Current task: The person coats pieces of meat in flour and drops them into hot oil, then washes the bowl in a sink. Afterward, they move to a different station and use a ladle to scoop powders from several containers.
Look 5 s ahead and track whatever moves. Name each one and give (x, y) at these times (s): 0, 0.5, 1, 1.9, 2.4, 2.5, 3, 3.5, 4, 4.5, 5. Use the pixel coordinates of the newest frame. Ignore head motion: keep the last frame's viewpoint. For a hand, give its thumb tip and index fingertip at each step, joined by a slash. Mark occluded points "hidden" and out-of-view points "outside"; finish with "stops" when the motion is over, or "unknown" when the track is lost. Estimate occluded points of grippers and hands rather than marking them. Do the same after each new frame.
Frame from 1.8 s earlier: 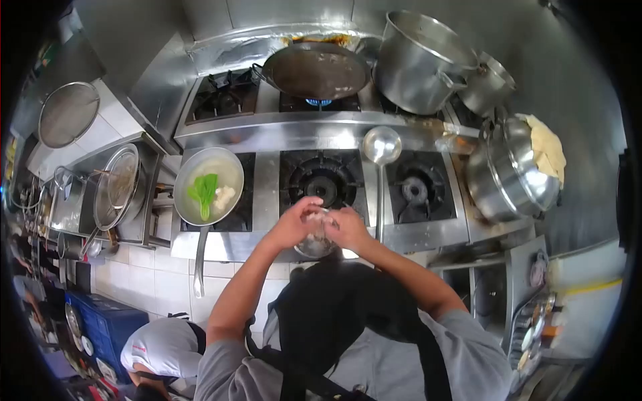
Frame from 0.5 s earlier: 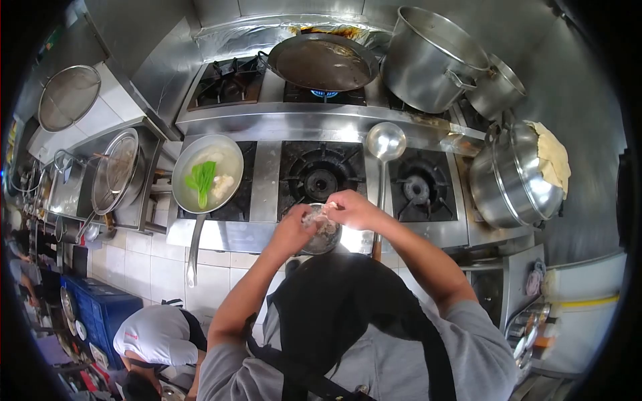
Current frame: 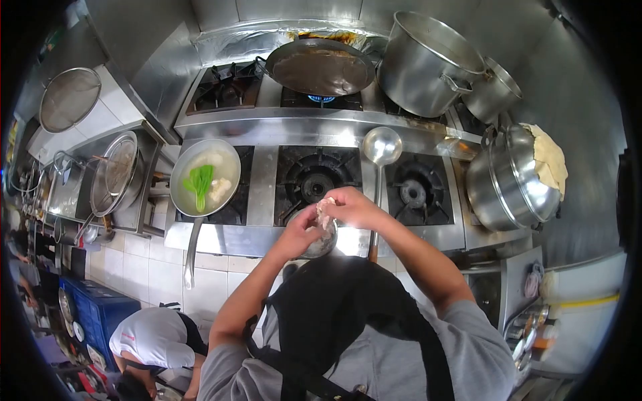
flour-coated meat piece: (324, 212) (319, 203) (314, 205) (316, 211) (322, 75) (329, 74) (318, 75) stops
left hand: (322, 219)/(324, 208) (307, 203)/(319, 208) (306, 190)/(321, 195) (321, 194)/(322, 200) (322, 77)/(321, 77) (330, 73)/(329, 72) (313, 64)/(309, 63) (305, 61)/(304, 60) (315, 235)/(323, 221) (316, 229)/(317, 227) (316, 223)/(315, 220)
right hand: (321, 207)/(326, 215) (320, 199)/(319, 208) (318, 221)/(316, 216) (347, 217)/(346, 216) (366, 240)/(365, 240) (372, 243)/(372, 243) (369, 244)/(368, 245) (358, 242)/(357, 244) (330, 229)/(337, 239) (333, 228)/(338, 239) (328, 231)/(329, 219)

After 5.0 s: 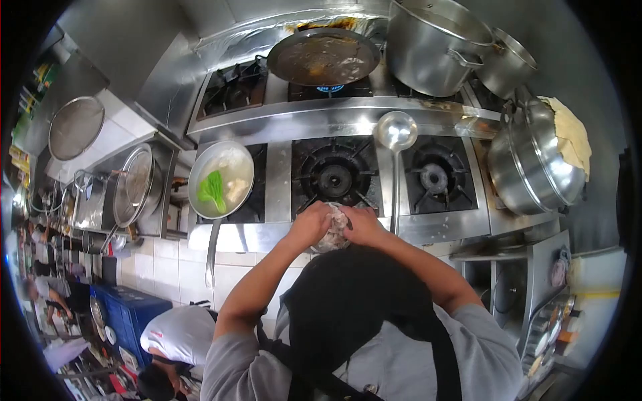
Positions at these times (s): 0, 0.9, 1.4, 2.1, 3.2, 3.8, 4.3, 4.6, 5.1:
flour-coated meat piece: (336, 219) (334, 220) (331, 219) (335, 216) (330, 215) (331, 206) (330, 111) (329, 64) (321, 73)
left hand: (330, 218)/(329, 214) (329, 222)/(329, 213) (326, 225)/(326, 211) (331, 228)/(329, 217) (323, 195)/(331, 204) (329, 191)/(333, 186) (326, 139)/(327, 155) (327, 64)/(328, 58) (324, 61)/(321, 55)
right hand: (344, 225)/(344, 211) (339, 224)/(342, 219) (332, 226)/(343, 224) (334, 219)/(345, 222) (330, 221)/(328, 213) (337, 201)/(333, 204) (357, 202)/(357, 193) (389, 228)/(389, 225) (377, 225)/(379, 226)

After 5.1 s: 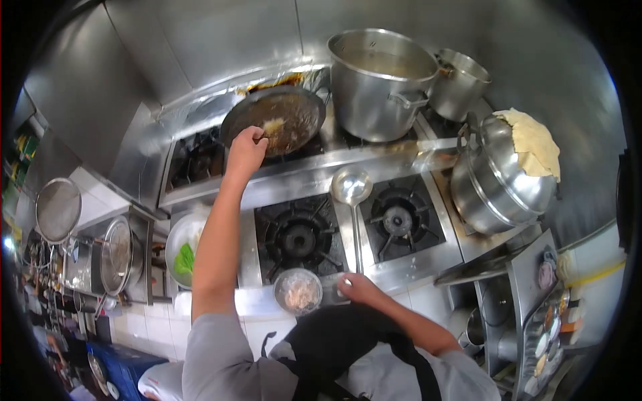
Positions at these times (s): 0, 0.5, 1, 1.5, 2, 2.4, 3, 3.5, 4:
flour-coated meat piece: hidden hidden (304, 289) (296, 284) (295, 281) (296, 279) (280, 269) (285, 280) (285, 280)
left hand: (264, 138)/(261, 131) (297, 298)/(299, 284) (296, 288)/(297, 280) (291, 285)/(289, 279) (290, 285)/(287, 275) (298, 288)/(291, 279) (268, 280)/(281, 264) (272, 267)/(278, 264) (275, 254)/(283, 261)
right hand: (338, 283)/(342, 283) (318, 290)/(321, 292) (308, 288)/(307, 277) (303, 284)/(304, 279) (302, 289)/(303, 284) (294, 284)/(301, 278) (278, 278)/(286, 273) (285, 281)/(279, 268) (279, 287)/(275, 281)

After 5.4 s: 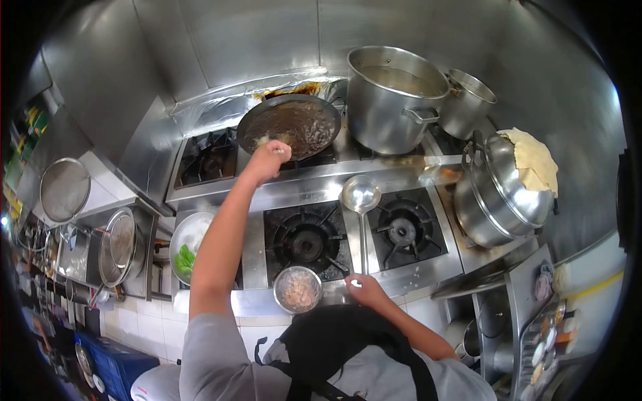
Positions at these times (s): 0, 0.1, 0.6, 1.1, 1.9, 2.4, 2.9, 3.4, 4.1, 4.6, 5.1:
flour-coated meat piece: (281, 151) (287, 147) (296, 139) stops
left hand: (288, 155)/(288, 152) (291, 135)/(293, 137) (300, 136)/(294, 132) (298, 122)/(293, 117) (302, 290)/(301, 280) (292, 284)/(289, 281) (285, 293)/(285, 288) (298, 290)/(299, 279) (288, 288)/(289, 277) (293, 285)/(297, 279) (289, 290)/(294, 290)
right hand: (348, 285)/(347, 282) (355, 286)/(354, 283) (381, 289)/(380, 287) (374, 287)/(372, 285) (316, 288)/(313, 281) (304, 289)/(299, 273) (300, 289)/(294, 282) (309, 290)/(314, 286) (298, 292)/(298, 286) (293, 294)/(293, 285) (292, 280)/(295, 282)

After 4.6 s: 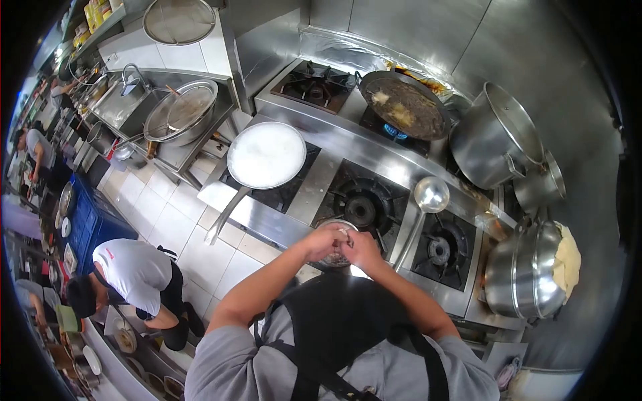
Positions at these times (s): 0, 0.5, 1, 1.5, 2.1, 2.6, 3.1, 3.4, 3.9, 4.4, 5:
flour-coated meat piece: (344, 237) (356, 224) (347, 230) (350, 231) (344, 238) (345, 236) (421, 118) (415, 127) (407, 123) stops
left hand: (347, 234)/(352, 231) (341, 236)/(345, 239) (343, 225)/(352, 228) (340, 233)/(346, 235) (348, 217)/(357, 226) (346, 212)/(347, 222) (425, 117)/(422, 113) (417, 122)/(414, 119) (386, 193)/(384, 193) (343, 247)/(350, 235) (346, 235)/(353, 225)
right hand: (343, 241)/(346, 234) (355, 228)/(355, 232) (349, 233)/(347, 230) (355, 232)/(355, 233) (344, 248)/(342, 237) (357, 247)/(356, 238) (388, 263)/(387, 261) (405, 273)/(402, 272) (366, 256)/(365, 252) (352, 258)/(351, 254) (357, 250)/(357, 241)

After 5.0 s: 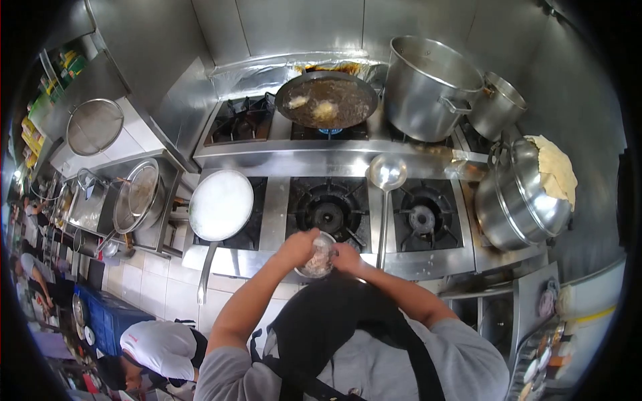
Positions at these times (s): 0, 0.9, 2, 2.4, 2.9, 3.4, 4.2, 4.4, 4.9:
flour-coated meat piece: (318, 244) (305, 237) (309, 254) (315, 248) (332, 144) (352, 106) (343, 112) stops
left hand: (313, 248)/(316, 237) (306, 237)/(305, 228) (303, 240)/(315, 238) (311, 229)/(321, 231) (331, 133)/(336, 135) (353, 98)/(351, 94) (323, 250)/(332, 242) (318, 264)/(325, 254) (324, 256)/(325, 246)
right hand: (333, 257)/(330, 248) (326, 259)/(331, 255) (308, 257)/(312, 251) (314, 259)/(312, 253) (363, 249)/(362, 243) (387, 260)/(386, 261) (336, 258)/(336, 252) (332, 261)/(332, 255) (330, 259)/(329, 249)

